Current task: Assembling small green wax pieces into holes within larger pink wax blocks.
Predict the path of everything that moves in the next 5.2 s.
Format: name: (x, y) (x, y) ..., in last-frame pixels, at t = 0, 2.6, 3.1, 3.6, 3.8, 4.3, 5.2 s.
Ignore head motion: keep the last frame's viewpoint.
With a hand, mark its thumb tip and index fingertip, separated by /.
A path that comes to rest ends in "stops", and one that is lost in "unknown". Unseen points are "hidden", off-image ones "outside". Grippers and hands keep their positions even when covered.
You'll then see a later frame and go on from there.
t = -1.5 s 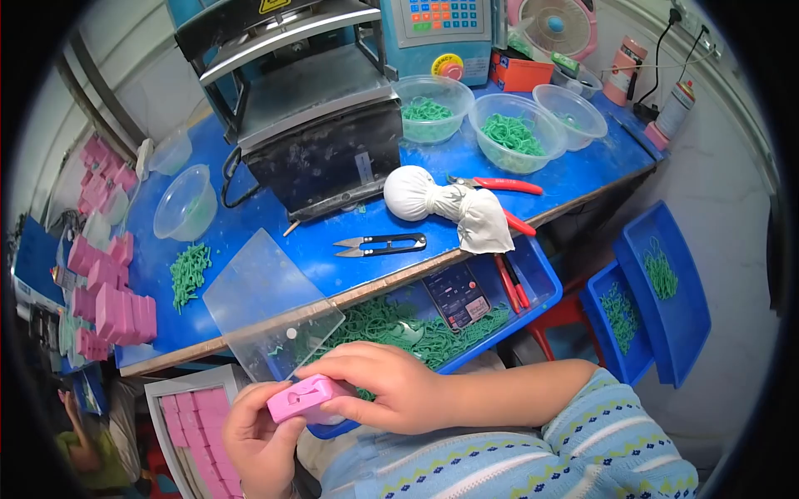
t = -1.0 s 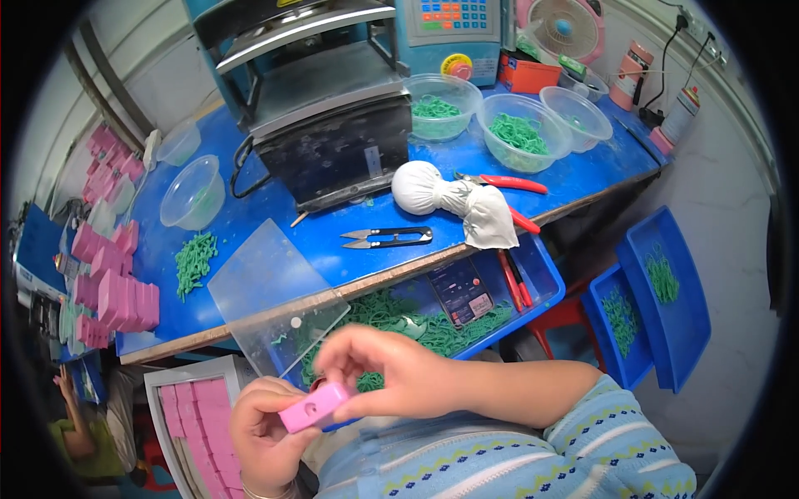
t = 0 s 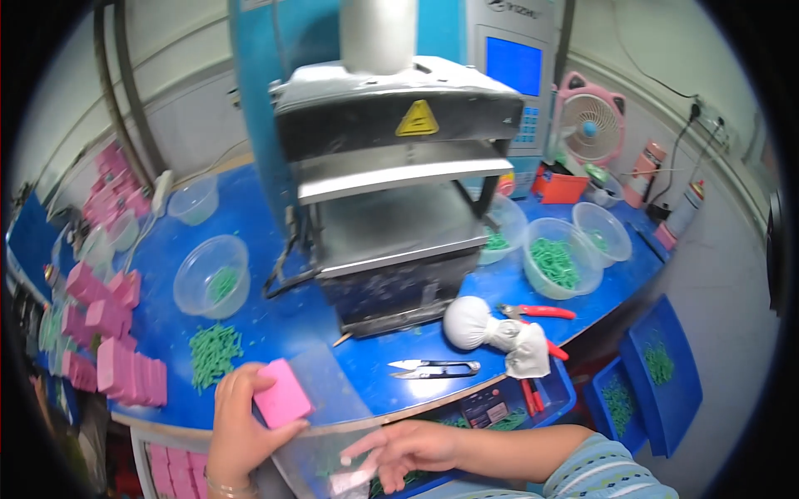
clear plastic plate: (322, 418) (444, 223) hidden hidden hidden hidden hidden
left hand: (305, 428)/(271, 383) (352, 450)/(301, 414) (205, 465)/(196, 459) (222, 462)/(196, 461) (221, 459)/(194, 458) (223, 468)/(196, 461) (206, 458)/(196, 460)
right hand: (377, 455)/(342, 458) (523, 230)/(498, 233) unknown

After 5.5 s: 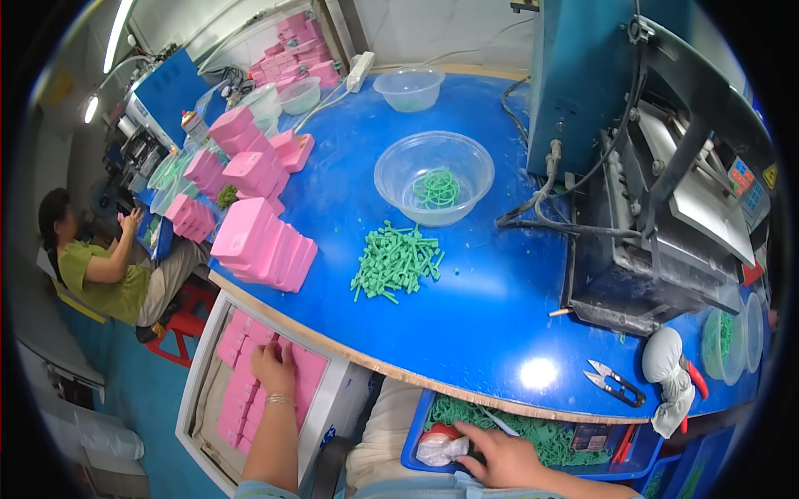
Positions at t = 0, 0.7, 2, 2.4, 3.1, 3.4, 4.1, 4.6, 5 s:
pink rubber mold block: (281, 346) (282, 348) (474, 452) (452, 471) (452, 477) (447, 477) (457, 481) (462, 483) (468, 496)
small green wax piece: hidden hidden (463, 451) (457, 458) (447, 472) (447, 486) (459, 493) outside outside
left hand: (288, 347)/(277, 346) (295, 351)/(276, 344) (471, 492)/(465, 418) outside/(461, 427) (418, 428)/(437, 412) (420, 426)/(436, 413) (436, 426)/(458, 420) (441, 427)/(465, 430) (452, 438)/(475, 438)
right hand: (463, 460)/(466, 434) (457, 464)/(461, 451) (506, 458)/(476, 440) (483, 470)/(481, 456) (469, 481)/(461, 454) (460, 495)/(446, 486) (468, 485)/(452, 480) (465, 497)/(457, 494) outside

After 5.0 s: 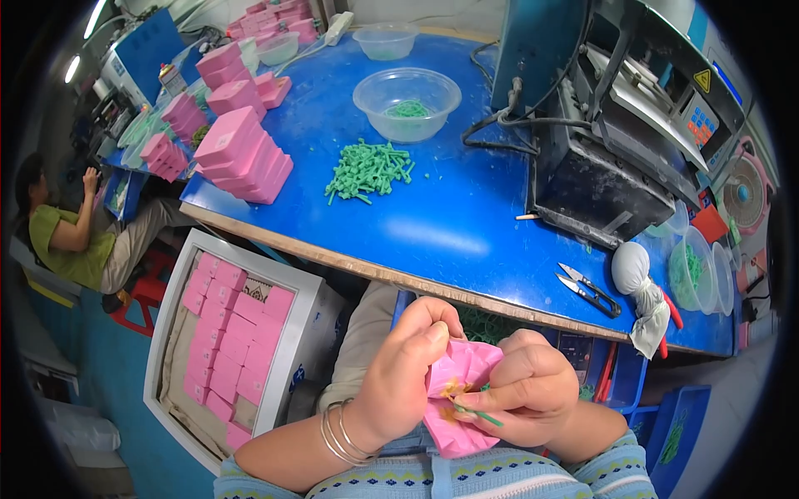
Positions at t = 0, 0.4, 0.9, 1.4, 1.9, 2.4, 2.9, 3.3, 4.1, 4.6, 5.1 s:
pink rubber mold block: hidden hidden hidden hidden hidden (643, 103) (643, 103) (643, 103) (509, 313) (196, 327) (227, 407)
pink rubber mold block: (462, 397) (430, 416) (445, 405) (437, 374) (457, 341) (462, 349) (462, 346) (403, 344) (487, 334) (199, 340) (230, 409)
clear plastic plate: hidden hidden hidden hidden hidden (655, 155) (655, 155) (651, 148) (498, 364) (490, 305) (499, 302)
small green wax piece: (478, 414) (541, 342) (475, 342) (429, 250) hidden hidden hidden hidden hidden hidden hidden
left hand: (436, 326)/(459, 330) (423, 340)/(444, 358) (463, 371)/(467, 354) (420, 267)/(411, 257) (454, 389)/(467, 335) (448, 358)/(450, 329) (444, 387)/(462, 315) (437, 402)/(402, 279) (478, 371)/(487, 271) (222, 354)/(182, 317) (253, 429)/(220, 394)
right hand: (463, 410)/(464, 402) (541, 358)/(540, 347) (482, 349)/(465, 337) (445, 361)/(412, 350) (500, 324)/(440, 335) (474, 368)/(488, 340) (447, 362)/(468, 349) (675, 165)/(639, 164) (539, 427)/(494, 368) (551, 354)/(510, 324) (555, 341)/(527, 316)

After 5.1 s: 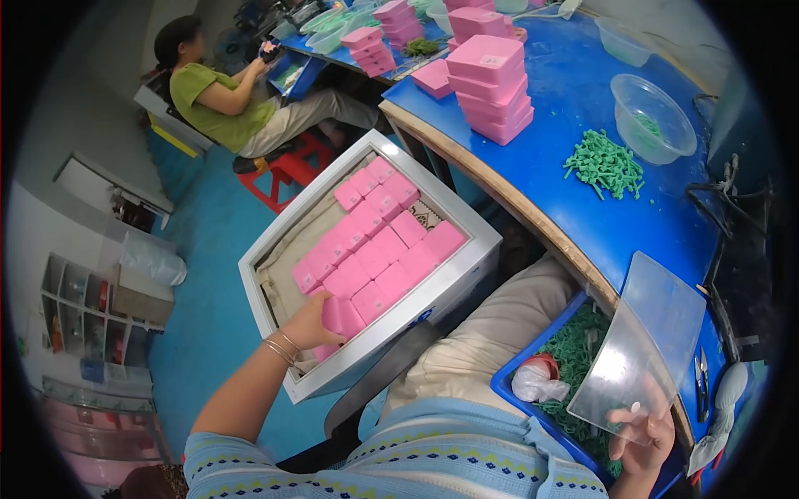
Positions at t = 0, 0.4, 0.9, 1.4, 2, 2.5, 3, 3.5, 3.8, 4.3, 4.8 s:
pink rubber mold block: (332, 312) (484, 282) (656, 304) (656, 306) (642, 314) (643, 378) (665, 382) hidden hidden hidden hidden
clear plastic plate: (639, 349) (639, 348) (641, 345) (643, 352) (635, 374) (609, 393) (623, 399) hidden hidden hidden hidden
left hand: (343, 341)/(329, 293) (475, 332)/(491, 237) (634, 339)/(673, 266) (634, 338)/(678, 277) (612, 355)/(655, 288) (606, 409)/(656, 379) (629, 420)/(665, 398) (611, 356)/(637, 297) (609, 353)/(643, 297) (608, 357)/(635, 306) (378, 221)/(375, 210)
right hand: (655, 412)/(645, 375) (645, 415)/(629, 382) unknown

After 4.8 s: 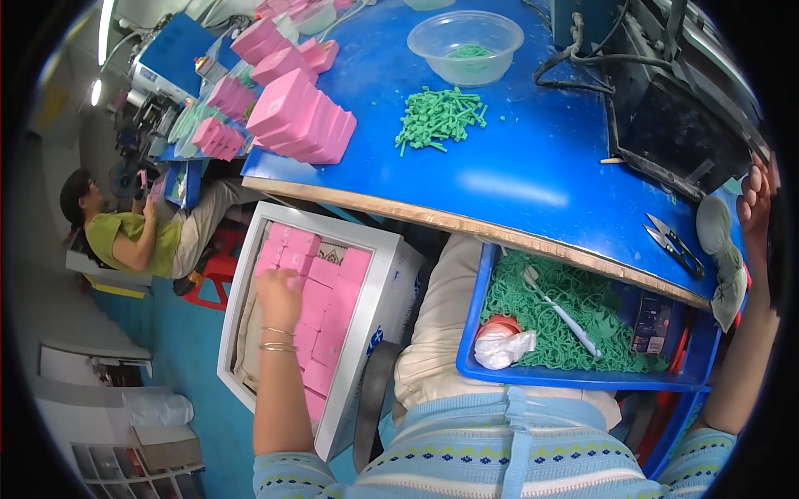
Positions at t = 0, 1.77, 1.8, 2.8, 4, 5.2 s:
pink rubber mold block: (325, 272) (520, 308) (520, 306) (543, 365) (539, 380) (566, 335)
small green wax piece: hidden (526, 280) (525, 276) (569, 376) (592, 304) hidden
left hand: (296, 280)/(289, 272) (494, 258)/(558, 244) (485, 235)/(555, 240) (535, 279)/(570, 267) (570, 343)/(577, 314) (559, 347)/(574, 312)

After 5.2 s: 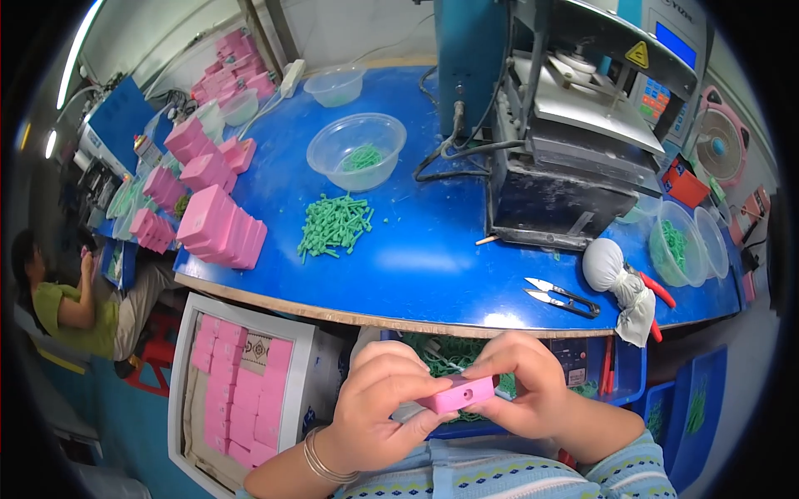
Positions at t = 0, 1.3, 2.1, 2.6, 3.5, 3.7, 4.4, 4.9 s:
pink rubber mold block: hidden hidden hidden hidden hidden hidden (541, 325) (434, 270)
pink rubber mold block: (458, 394) (403, 264) (404, 266) (403, 265) (401, 267) (397, 266) (492, 343) (511, 343)
clear plastic plate: (587, 168) (578, 152) (579, 151) (578, 151) (581, 161) (581, 162) (526, 364) (515, 327)
left hand: (446, 406)/(446, 379) (422, 295)/(403, 229) (425, 299)/(400, 230) (424, 298)/(399, 230) (421, 300)/(399, 232) (415, 301)/(397, 234) (486, 388)/(474, 282) (497, 374)/(505, 327)
right hand: (467, 406)/(469, 371) (631, 156)/(594, 163) (633, 154)/(596, 163) (634, 154)/(596, 163) (641, 164)/(599, 175) (641, 164)/(597, 176) (566, 419)/(525, 372) (541, 405)/(513, 368)

